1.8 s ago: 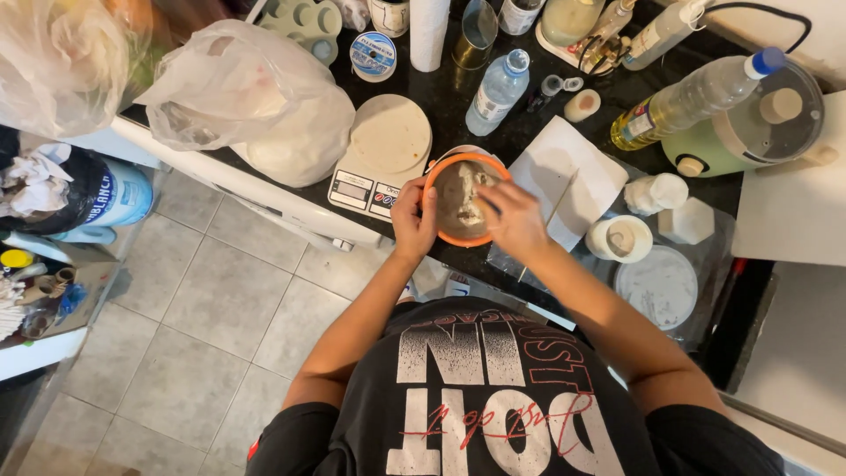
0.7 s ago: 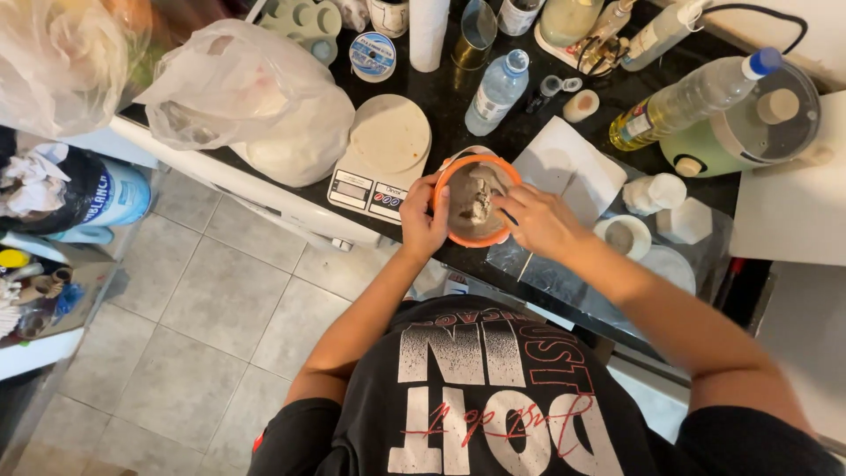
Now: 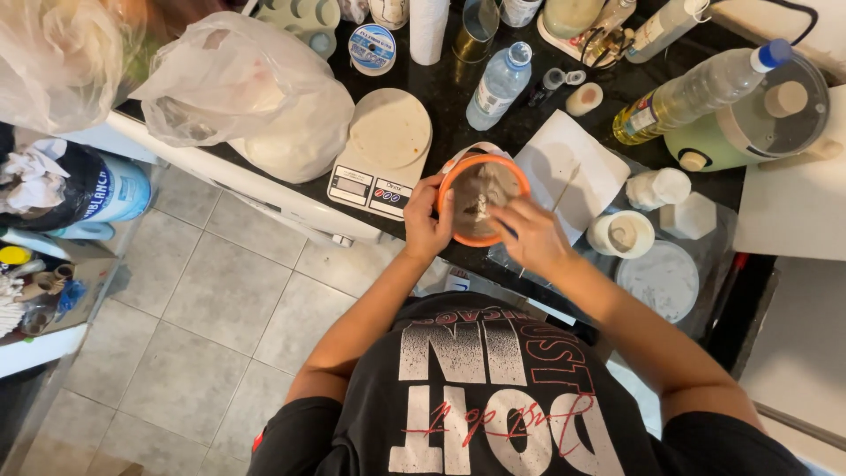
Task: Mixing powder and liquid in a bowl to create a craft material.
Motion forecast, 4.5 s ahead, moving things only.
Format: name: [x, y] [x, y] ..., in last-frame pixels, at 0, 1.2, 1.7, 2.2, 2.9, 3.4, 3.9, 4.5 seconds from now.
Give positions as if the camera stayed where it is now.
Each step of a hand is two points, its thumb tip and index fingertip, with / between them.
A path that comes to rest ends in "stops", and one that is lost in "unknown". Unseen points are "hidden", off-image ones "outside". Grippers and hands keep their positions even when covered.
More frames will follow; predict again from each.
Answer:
spoon with dark blue handle: [497, 221] [496, 225] [494, 231] [517, 196] [505, 211] [506, 210] [502, 214] [484, 224]
right hand: [490, 218]/[487, 210] [487, 224]/[487, 217] [484, 224]/[483, 219] [513, 186]/[509, 198] [496, 208]/[494, 201] [495, 214]/[496, 203] [501, 204]/[488, 207] [477, 227]/[472, 218]

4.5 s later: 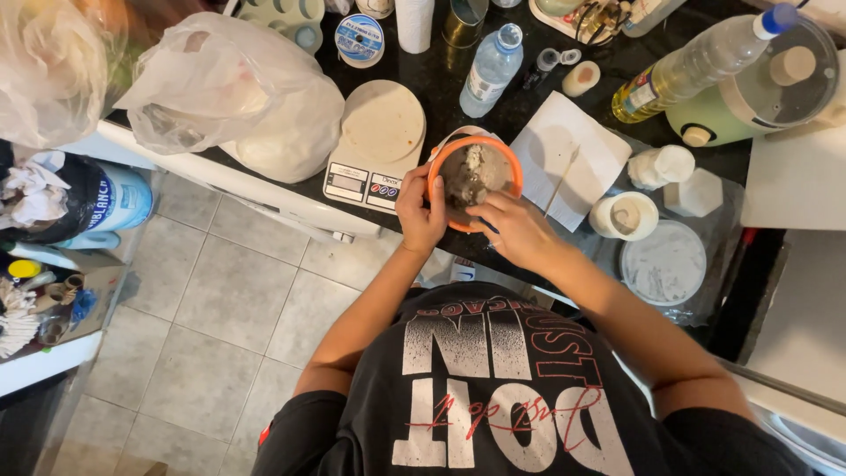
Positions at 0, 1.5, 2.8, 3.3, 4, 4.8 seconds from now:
orange plastic mixing bucket: [475, 182] [464, 172] [462, 170] [461, 179] [483, 185] [482, 187]
small clear blue water bottle: [490, 73] [545, 169] [538, 150] [479, 75] stops
left hand: [437, 178]/[434, 197] [424, 167]/[425, 192] [424, 166]/[424, 193] [422, 174]/[423, 196] [452, 171]/[443, 195] [449, 171]/[440, 193]
right hand: [475, 218]/[469, 209] [543, 194]/[525, 138] [528, 180]/[523, 109] [460, 84]/[495, 30] [493, 229]/[495, 215] [501, 222]/[505, 232]

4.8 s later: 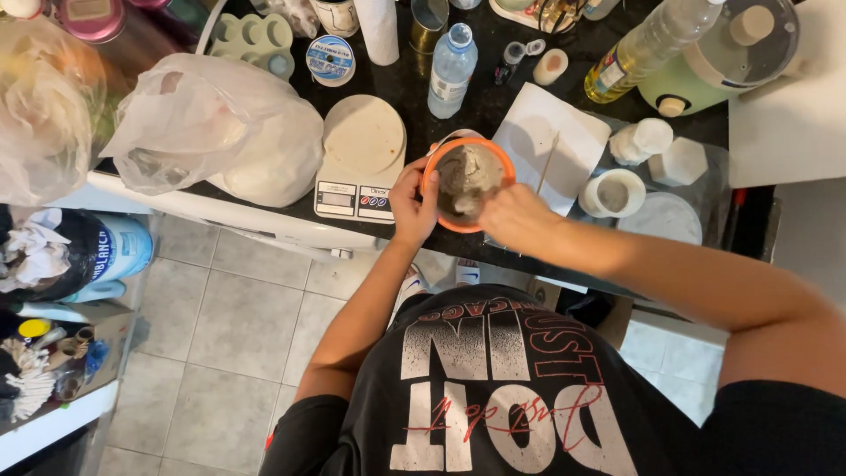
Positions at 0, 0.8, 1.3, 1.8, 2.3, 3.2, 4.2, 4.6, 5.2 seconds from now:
orange plastic mixing bucket: [468, 184] [466, 180] [468, 181] [470, 179] [476, 189] [466, 183] [466, 176] [458, 172] [453, 166]
spoon with dark blue handle: [476, 204] [474, 182] [479, 203] [471, 171] [484, 206] [470, 174] [467, 198] [463, 192] [473, 178]
left hand: [434, 173]/[428, 196] [433, 169]/[425, 194] [438, 169]/[431, 194] [444, 166]/[436, 188] [463, 182]/[451, 198] [434, 177]/[428, 198] [430, 169]/[426, 193] [423, 164]/[420, 187] [428, 169]/[415, 156]
right hand: [492, 216]/[498, 226] [486, 185]/[483, 175] [490, 209]/[490, 208] [485, 177]/[470, 166] [486, 216]/[492, 214] [484, 190]/[484, 185] [478, 209]/[481, 210] [485, 203]/[488, 204] [481, 193]/[493, 178]

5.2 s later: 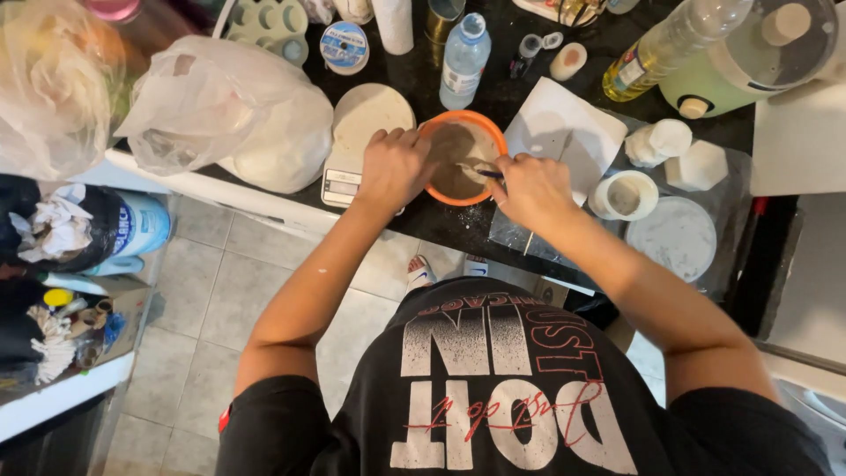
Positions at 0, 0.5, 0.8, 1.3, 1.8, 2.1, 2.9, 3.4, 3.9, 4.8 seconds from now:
paper towel roll: [394, 21] [394, 21] [394, 21] [374, 52] [338, 128] [359, 128] [398, 15] [390, 47] stops
white paper towel sheet: hidden hidden hidden hidden [395, 112] [478, 138] [665, 270] [531, 210] [490, 170] [370, 255]
left hand: [438, 161]/[425, 147] [428, 134]/[429, 134] [406, 42]/outside [407, 72]/[395, 44] [307, 147]/[358, 91] [371, 146]/[394, 103] [431, 29]/outside [468, 153]/[400, 45] [485, 190]/[485, 104] [492, 189]/[489, 134]
right hand: [491, 187]/[504, 173] [502, 188]/[511, 161] [515, 183]/[533, 145] [451, 114]/[471, 42] [428, 26]/[436, 25] [582, 70]/[603, 79] [748, 233]/[761, 248] [555, 183]/[566, 150] [478, 190]/[472, 184] [361, 324]/[364, 314]

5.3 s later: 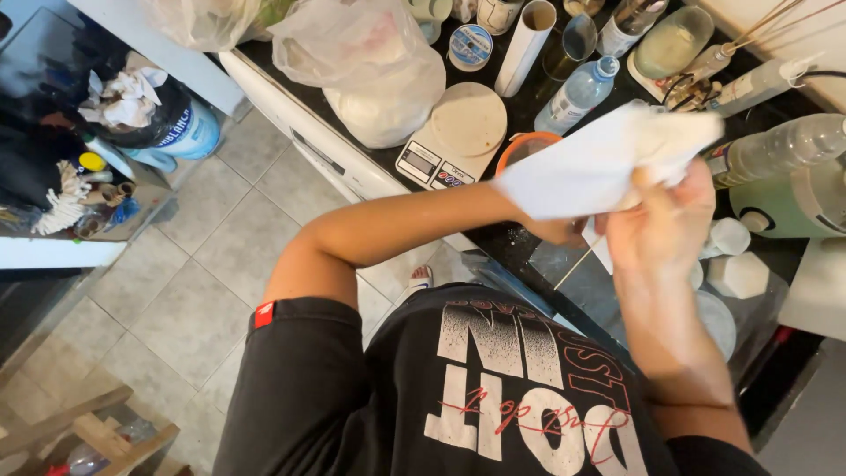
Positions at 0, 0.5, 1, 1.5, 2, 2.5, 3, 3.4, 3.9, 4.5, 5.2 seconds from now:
orange plastic mixing bucket: [531, 153] [531, 153] [531, 153] [531, 153] [554, 164] [556, 168] [561, 173] [564, 176] [568, 178] [564, 181] [561, 183]
spoon with dark blue handle: [571, 198] [571, 198] [571, 198] [571, 198] [557, 189] [556, 200] [545, 199] [544, 198] [545, 218] [554, 188] [546, 200]
white paper towel sheet: [608, 161] [457, 207] [605, 158] hidden hidden hidden hidden hidden hidden hidden hidden
left hand: [556, 246]/[583, 188] [573, 183]/[593, 172] [558, 234]/[579, 156] [462, 180]/[465, 187] [516, 170]/[499, 183] [517, 172]/[499, 188] [519, 177]/[499, 194] [514, 176]/[495, 196] stops
right hand: [625, 164]/[639, 160] [444, 234]/[445, 235] [590, 168]/[615, 171] [568, 222]/[597, 209] [549, 191]/[547, 183] [548, 215]/[547, 207] [538, 223]/[537, 215] [541, 226]/[536, 216] [538, 230]/[531, 226] [544, 208]/[536, 211] [544, 213]/[539, 210]

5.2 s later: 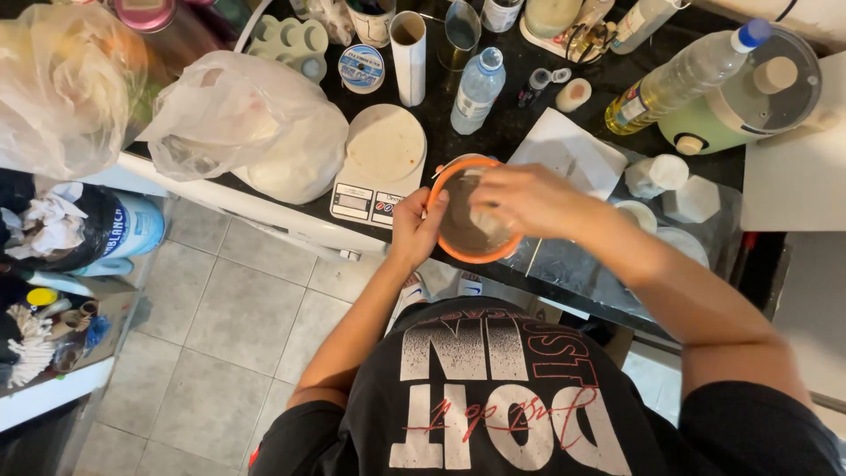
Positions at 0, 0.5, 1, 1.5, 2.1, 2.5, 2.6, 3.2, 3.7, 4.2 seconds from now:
orange plastic mixing bucket: [476, 209] [477, 212] [478, 201] [476, 193] [472, 198] [469, 199] [467, 201] [476, 198] stops
spoon with dark blue handle: [480, 209] [475, 234] [490, 224] [506, 207] [474, 210] [478, 219] [484, 205] [485, 209] [480, 229] [482, 225]
right hand: [483, 221]/[478, 218] [486, 260]/[485, 254] [477, 227]/[478, 223] [494, 214]/[491, 208] [474, 233]/[473, 233] [475, 232]/[471, 223] [482, 224]/[479, 213] [488, 236]/[477, 229] [481, 248]/[471, 240] [485, 245]/[475, 238]

